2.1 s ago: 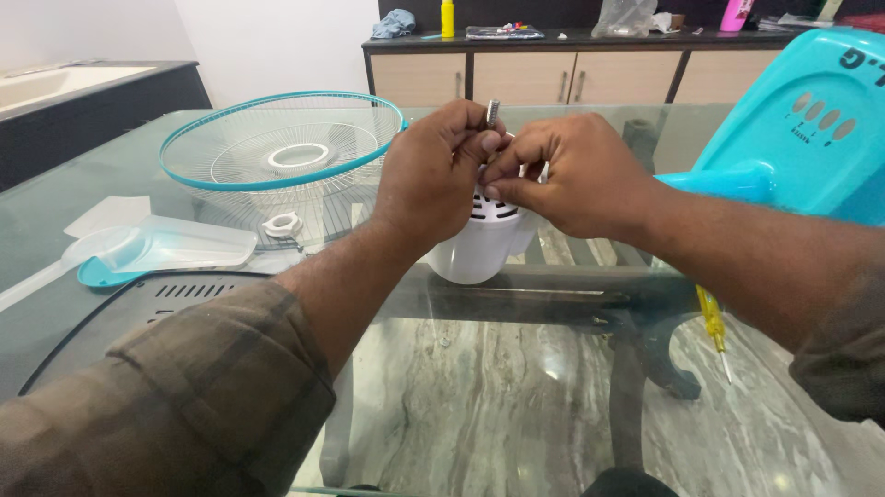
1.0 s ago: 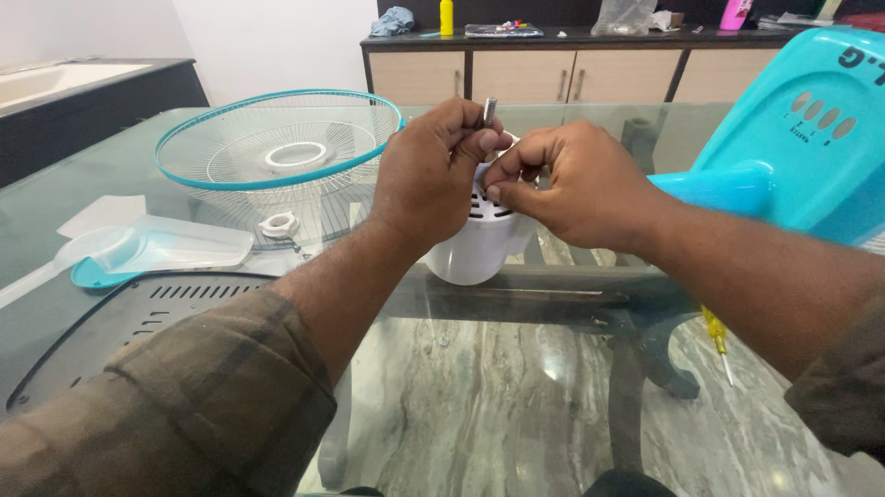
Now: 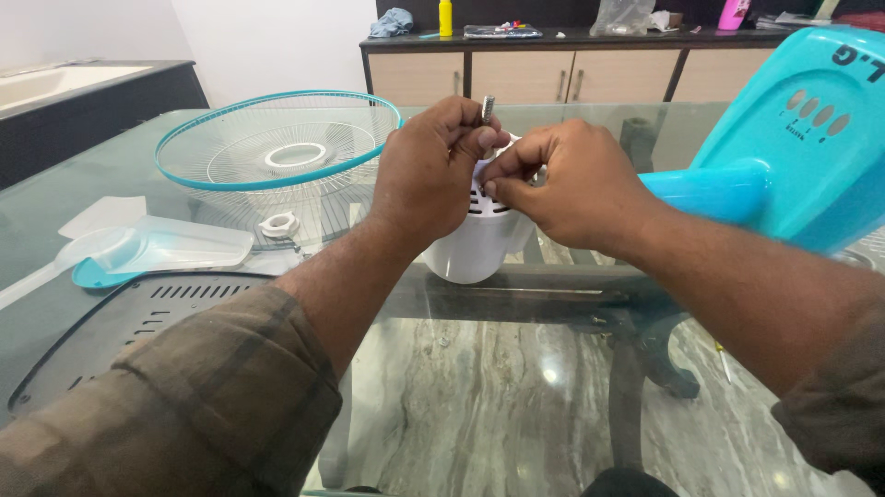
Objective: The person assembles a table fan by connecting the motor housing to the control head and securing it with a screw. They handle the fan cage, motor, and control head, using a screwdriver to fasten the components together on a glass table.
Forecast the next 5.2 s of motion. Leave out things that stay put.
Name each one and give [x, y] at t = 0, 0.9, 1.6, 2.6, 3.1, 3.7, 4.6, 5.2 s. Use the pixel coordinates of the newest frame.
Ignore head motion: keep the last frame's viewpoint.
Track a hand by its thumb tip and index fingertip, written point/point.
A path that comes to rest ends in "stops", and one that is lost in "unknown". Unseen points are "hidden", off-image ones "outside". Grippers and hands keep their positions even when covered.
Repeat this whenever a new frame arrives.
yellow screwdriver: [720, 352] [720, 352] [728, 284] hidden hidden hidden hidden hidden
white perforated motor cover: [484, 200] [498, 177] [496, 174] stops
right hand: [493, 189]/[489, 182] [606, 171]/[619, 166] [689, 257]/[717, 223] [502, 51]/[516, 54] [497, 47]/[502, 36] [481, 56]/[493, 30] [489, 41]/[501, 18] [496, 59]/[504, 29]

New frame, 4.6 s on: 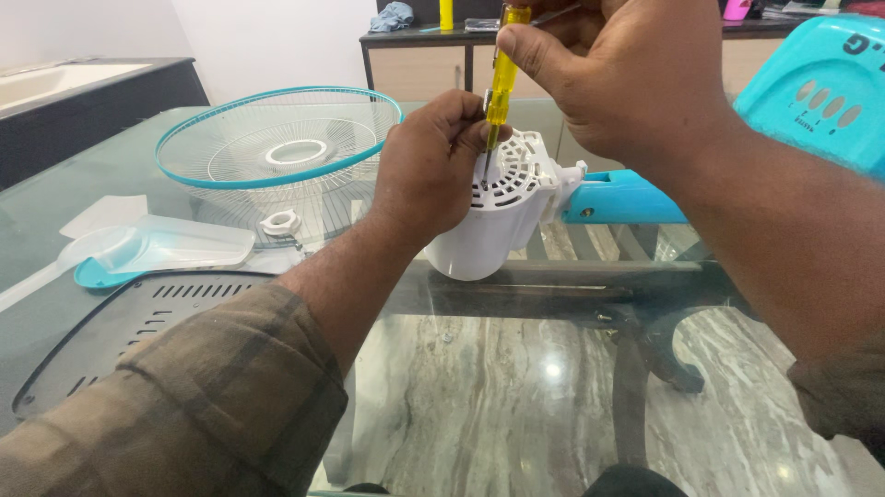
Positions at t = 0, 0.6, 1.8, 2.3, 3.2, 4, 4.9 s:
yellow screwdriver: [502, 86] [500, 88] [503, 102] [501, 97] [504, 103] [503, 108] [491, 101]
right hand: [506, 34]/[519, 10] [513, 53]/[521, 22] [521, 72]/[515, 25] [513, 66]/[518, 28] [517, 73]/[530, 35] [511, 76]/[530, 46] [505, 60]/[512, 34]

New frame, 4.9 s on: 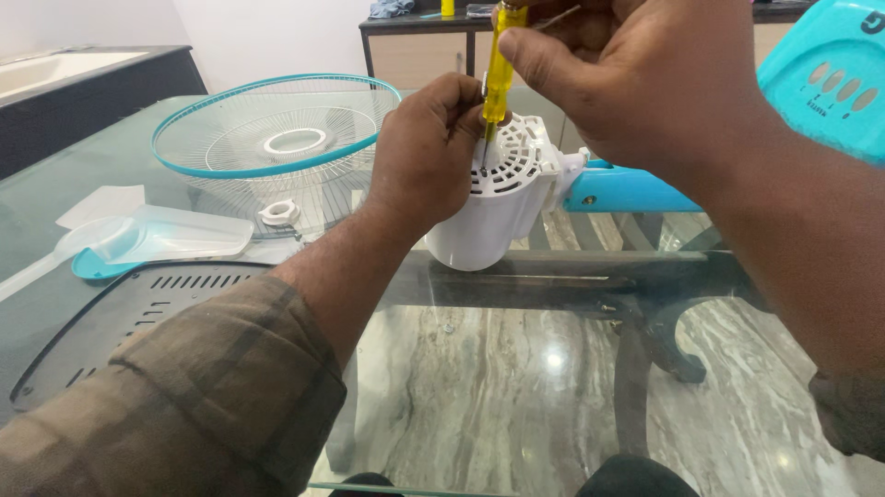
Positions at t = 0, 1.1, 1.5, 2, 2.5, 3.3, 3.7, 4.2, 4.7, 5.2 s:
yellow screwdriver: [498, 80] [508, 86] [517, 88] [518, 82] [499, 78] [524, 84] [537, 88] hidden hidden hidden
white perforated motor cover: [502, 160] [505, 164] [506, 164] [506, 163] [498, 159] [501, 158] [503, 160] [503, 160] [486, 181] [485, 180]
left hand: [486, 107]/[490, 105] [490, 112]/[488, 115] [490, 113]/[488, 107] [491, 112]/[487, 112] [487, 99]/[491, 105] [491, 106]/[485, 113] [498, 108]/[487, 120] [497, 103]/[502, 116] stops
right hand: [510, 42]/[517, 15] [516, 34]/[545, 33] [508, 32]/[525, 21] [524, 32]/[537, 27] [504, 45]/[495, 22] [538, 35]/[549, 28] [560, 43]/[557, 42] [555, 94]/[547, 115] [486, 161]/[494, 159] [487, 162]/[495, 157]

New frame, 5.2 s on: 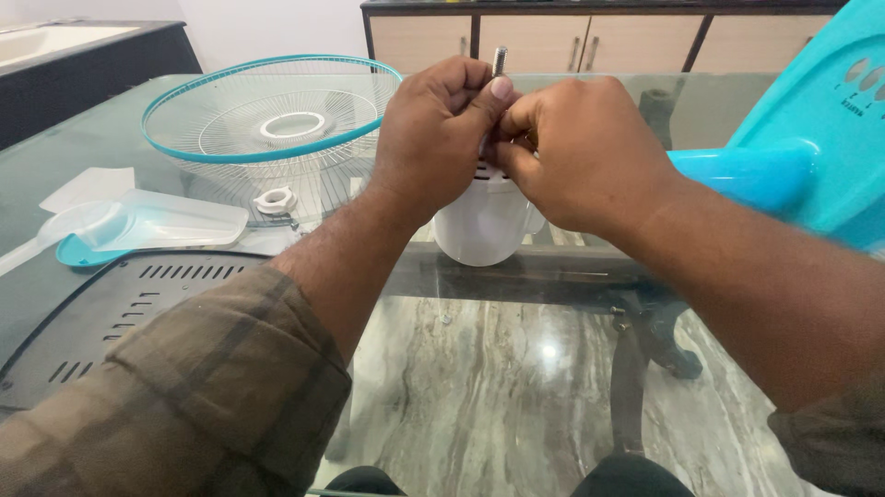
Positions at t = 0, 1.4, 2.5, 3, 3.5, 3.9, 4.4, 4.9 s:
white fan motor housing with teal stand: [481, 222] [478, 231] [487, 237] [486, 238] [478, 237] [470, 243] [471, 242] [478, 241]
white perforated motor cover: [488, 167] [485, 161] [516, 158] [518, 167] [511, 164] [513, 164] [514, 163] [516, 156]
left hand: [506, 84]/[508, 102] [503, 88]/[512, 104] [489, 92]/[510, 102] [507, 96]/[532, 115] [506, 119]/[515, 117] [511, 109]/[506, 116] [516, 105]/[505, 113] [509, 98]/[496, 99]
right hand: [490, 148]/[499, 142] [484, 164]/[524, 151] [517, 194]/[544, 113] [525, 198]/[554, 124] [516, 224]/[557, 132] [502, 229]/[554, 128] [496, 224]/[554, 135] [495, 212]/[556, 122]

